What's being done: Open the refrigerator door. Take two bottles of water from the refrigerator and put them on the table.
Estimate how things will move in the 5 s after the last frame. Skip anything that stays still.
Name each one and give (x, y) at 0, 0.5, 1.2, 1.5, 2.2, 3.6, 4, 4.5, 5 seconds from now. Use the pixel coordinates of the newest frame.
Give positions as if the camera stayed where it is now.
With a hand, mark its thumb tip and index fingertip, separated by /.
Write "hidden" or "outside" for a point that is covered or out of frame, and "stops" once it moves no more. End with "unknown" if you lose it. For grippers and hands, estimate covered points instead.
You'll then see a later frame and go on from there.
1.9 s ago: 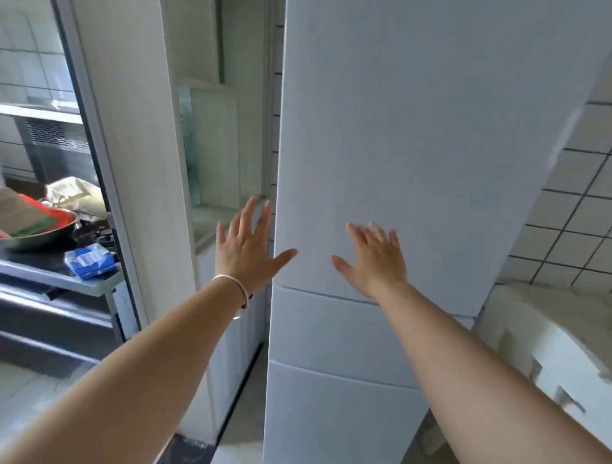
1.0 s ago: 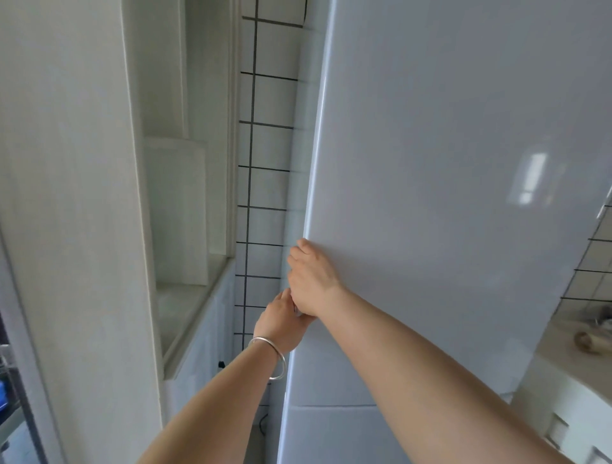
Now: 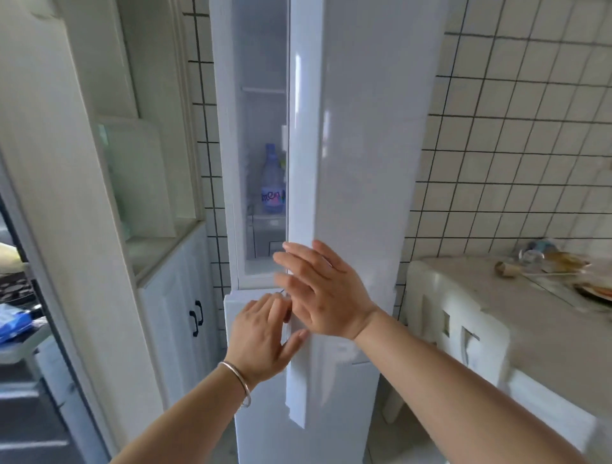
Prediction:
white upper refrigerator door: (349, 191) (442, 201) (467, 185) (470, 186) (465, 185) (465, 258) stops
blue-capped Ganten water bottle: (273, 188) (273, 188) (273, 188) (273, 188) (273, 188) (273, 188) (273, 188) (277, 170) (282, 160)
blue-capped Ganten water bottle: hidden (294, 182) (294, 182) (294, 182) (294, 182) (294, 182) (294, 182) (295, 183) (307, 176)
left hand: (307, 319)/(289, 314) (533, 377)/(555, 347) outside outside outside (283, 203)/(278, 189) (283, 196)/(264, 182) (285, 192)/(270, 182) (296, 183)/(279, 173)
right hand: (295, 282)/(280, 271) (571, 369)/(594, 330) outside outside outside (302, 199)/(299, 199) (290, 193)/(304, 183) (284, 191)/(297, 185) (297, 184)/(309, 177)

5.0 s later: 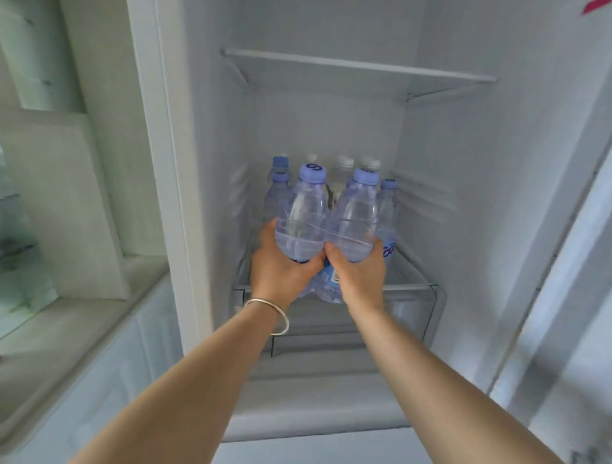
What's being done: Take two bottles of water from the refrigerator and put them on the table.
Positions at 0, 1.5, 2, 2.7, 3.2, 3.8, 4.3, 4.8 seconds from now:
blue-capped Ganten water bottle: (302, 230) hidden hidden outside outside (600, 371) stops
blue-capped Ganten water bottle: (350, 234) hidden hidden outside outside outside outside outside

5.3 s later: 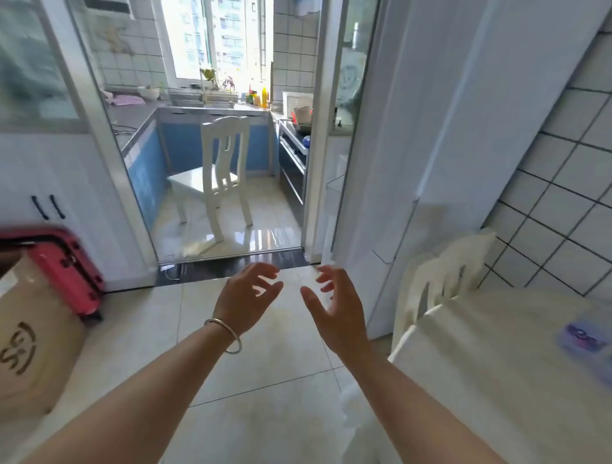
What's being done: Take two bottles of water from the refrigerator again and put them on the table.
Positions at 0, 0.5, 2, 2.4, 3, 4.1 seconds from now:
blue-capped Ganten water bottle: hidden hidden (437, 102) (437, 102) (447, 103) (387, 108)
blue-capped Ganten water bottle: hidden hidden (453, 105) (453, 105) (464, 110) (388, 112)
left hand: (281, 286)/(278, 275) (124, 244)/(114, 234) (362, 120)/(366, 114) (418, 109)/(423, 105) (450, 108)/(452, 99) (385, 109)/(395, 110)
right hand: (300, 286)/(314, 270) (182, 241)/(203, 234) (368, 122)/(379, 123) (427, 109)/(437, 112) (456, 111)/(474, 107) (387, 107)/(400, 114)

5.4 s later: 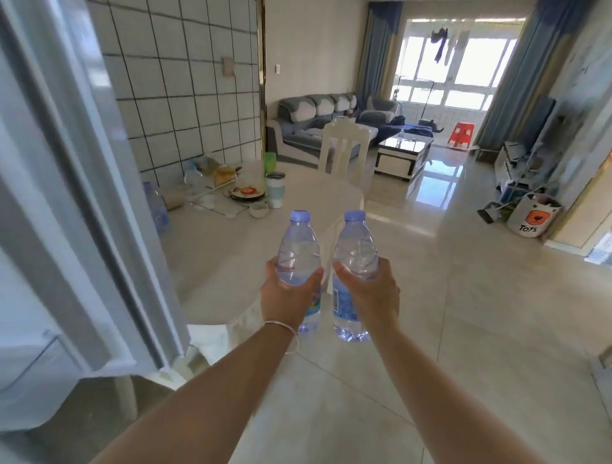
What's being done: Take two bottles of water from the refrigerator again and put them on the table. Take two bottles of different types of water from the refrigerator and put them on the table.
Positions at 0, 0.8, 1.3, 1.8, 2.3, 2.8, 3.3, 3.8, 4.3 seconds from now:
blue-capped Ganten water bottle: (299, 270) (202, 227) (178, 223) (169, 235) (167, 234) (155, 226) (155, 226) hidden hidden
blue-capped Ganten water bottle: (354, 275) (249, 186) (212, 179) (196, 186) (197, 188) (220, 168) hidden hidden hidden
left hand: (321, 268)/(291, 260) (228, 196)/(206, 202) (199, 192)/(181, 190) (187, 200)/(175, 205) (193, 198)/(179, 204) (204, 197)/(183, 195) (295, 280)/(286, 294) outside unknown
right hand: (336, 260)/(363, 256) (239, 190)/(248, 186) (203, 185)/(209, 185) (190, 196)/(196, 192) (196, 200)/(203, 194) (212, 189)/(201, 182) (301, 259)/(269, 263) outside unknown

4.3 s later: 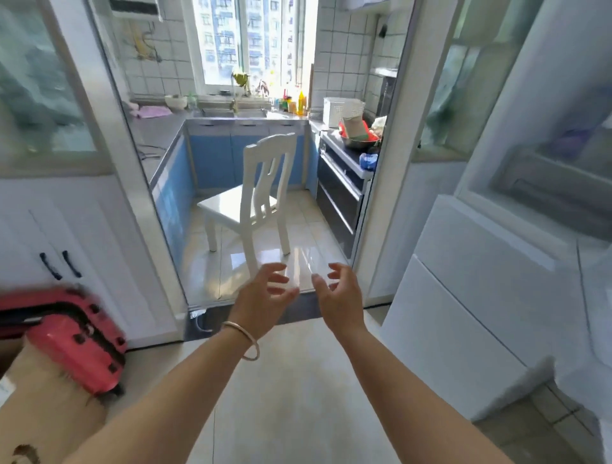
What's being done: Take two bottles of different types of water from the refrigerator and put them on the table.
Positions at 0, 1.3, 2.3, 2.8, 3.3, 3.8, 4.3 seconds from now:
blue-capped Ganten water bottle: hidden (585, 105) (597, 104) (568, 101) (501, 159) (467, 317) hidden
white-capped clear water bottle with white label: hidden outside outside (591, 108) (512, 174) (424, 403) hidden
left hand: (299, 286)/(286, 265) (579, 128)/(574, 123) outside/(598, 103) (590, 100)/(581, 99) (515, 158)/(533, 164) (492, 345)/(517, 343) unknown
right hand: (314, 270)/(327, 262) (587, 130)/outside (610, 110)/outside (584, 106)/(611, 109) (521, 166)/(545, 181) (462, 381)/outside unknown

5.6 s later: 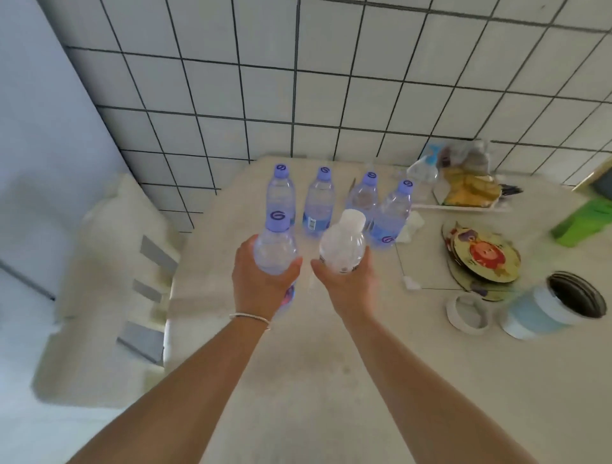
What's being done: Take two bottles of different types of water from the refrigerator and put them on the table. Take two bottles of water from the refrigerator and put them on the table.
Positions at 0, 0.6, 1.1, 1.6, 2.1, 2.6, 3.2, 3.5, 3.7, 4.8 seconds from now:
blue-capped Ganten water bottle: (276, 258) (276, 221) (274, 224) (278, 226) (278, 226) hidden hidden hidden hidden hidden
white-capped clear water bottle with white label: (341, 249) (321, 213) (321, 219) (323, 222) (323, 222) hidden hidden hidden hidden hidden
left hand: (299, 260)/(280, 253) (293, 225)/(269, 211) (292, 230)/(266, 212) (279, 250)/(254, 224) outside unknown
right hand: (313, 259)/(343, 244) (302, 218)/(326, 206) (300, 227)/(326, 216) (312, 242)/(332, 226) outside/(202, 419) unknown

